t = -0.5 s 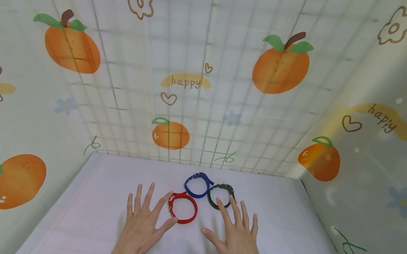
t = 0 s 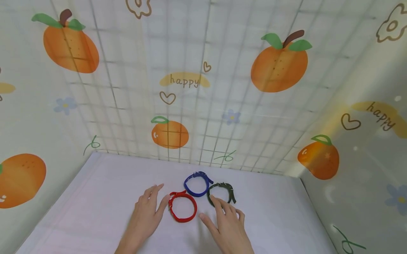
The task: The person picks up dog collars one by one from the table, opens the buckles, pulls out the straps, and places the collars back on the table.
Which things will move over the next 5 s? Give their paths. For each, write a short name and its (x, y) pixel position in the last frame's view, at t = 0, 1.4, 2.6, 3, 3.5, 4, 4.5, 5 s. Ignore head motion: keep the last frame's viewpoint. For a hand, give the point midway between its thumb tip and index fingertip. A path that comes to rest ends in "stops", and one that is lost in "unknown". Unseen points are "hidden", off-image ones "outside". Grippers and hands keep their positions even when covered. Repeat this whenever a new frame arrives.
red dog collar: (182, 207) (184, 207) (182, 215) (181, 229) (181, 227) (186, 232) (187, 222) (187, 219)
left hand: (182, 187) (188, 189) (187, 197) (190, 210) (193, 214) (198, 218) (198, 207) (194, 200)
right hand: (217, 201) (207, 201) (208, 211) (206, 220) (199, 216) (196, 220) (197, 209) (199, 205)

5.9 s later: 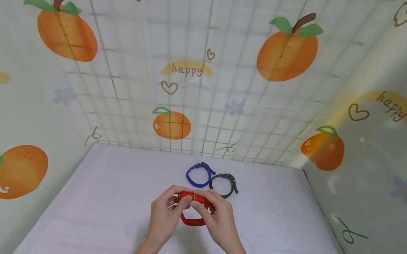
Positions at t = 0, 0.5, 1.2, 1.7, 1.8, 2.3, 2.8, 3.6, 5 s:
left hand: (206, 191) (199, 186) (202, 191) (204, 191) (205, 191) (205, 192) (210, 200) (210, 200) (203, 193)
right hand: (203, 194) (206, 193) (205, 197) (208, 190) (209, 189) (211, 188) (206, 196) (210, 194) (204, 197)

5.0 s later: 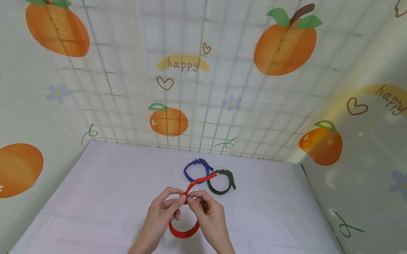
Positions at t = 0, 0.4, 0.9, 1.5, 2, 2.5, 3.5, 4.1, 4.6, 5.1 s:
left hand: (200, 190) (200, 191) (201, 192) (201, 197) (202, 202) (201, 204) (200, 201) (203, 198) (200, 200) (200, 200)
right hand: (201, 194) (203, 194) (204, 193) (206, 192) (209, 192) stops

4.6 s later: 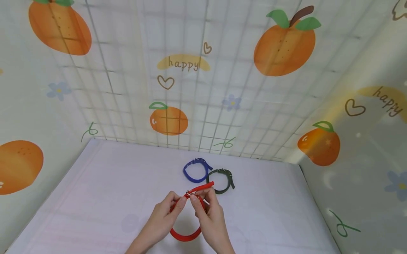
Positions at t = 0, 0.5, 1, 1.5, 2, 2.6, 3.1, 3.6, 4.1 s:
red dog collar: (188, 212) (189, 211) (187, 214) (186, 215) (185, 216) (184, 217) (181, 221) stops

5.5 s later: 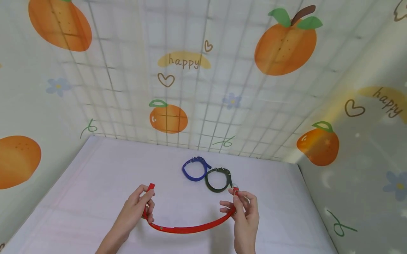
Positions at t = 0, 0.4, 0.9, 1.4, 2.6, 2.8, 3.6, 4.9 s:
red dog collar: (189, 229) (189, 217) (185, 212) (186, 221) stops
left hand: (170, 190) (151, 187) (148, 196) (150, 206) (146, 211) (145, 211) (148, 205) (221, 178)
right hand: (248, 189) (260, 190) (264, 200) (256, 211) (253, 214) (253, 214) (254, 215) (251, 183)

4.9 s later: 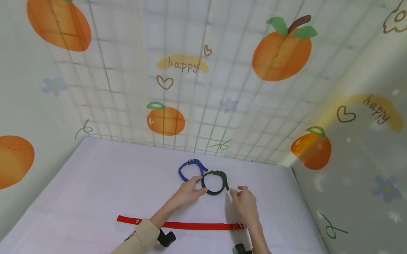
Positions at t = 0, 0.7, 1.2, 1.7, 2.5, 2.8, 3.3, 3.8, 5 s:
dark green dog collar: (214, 183) (215, 182) (214, 184) (214, 184) (205, 196) (205, 197) (208, 197) stops
right hand: (247, 186) (237, 182) (236, 184) (237, 182) (226, 190) (224, 190) (221, 184) stops

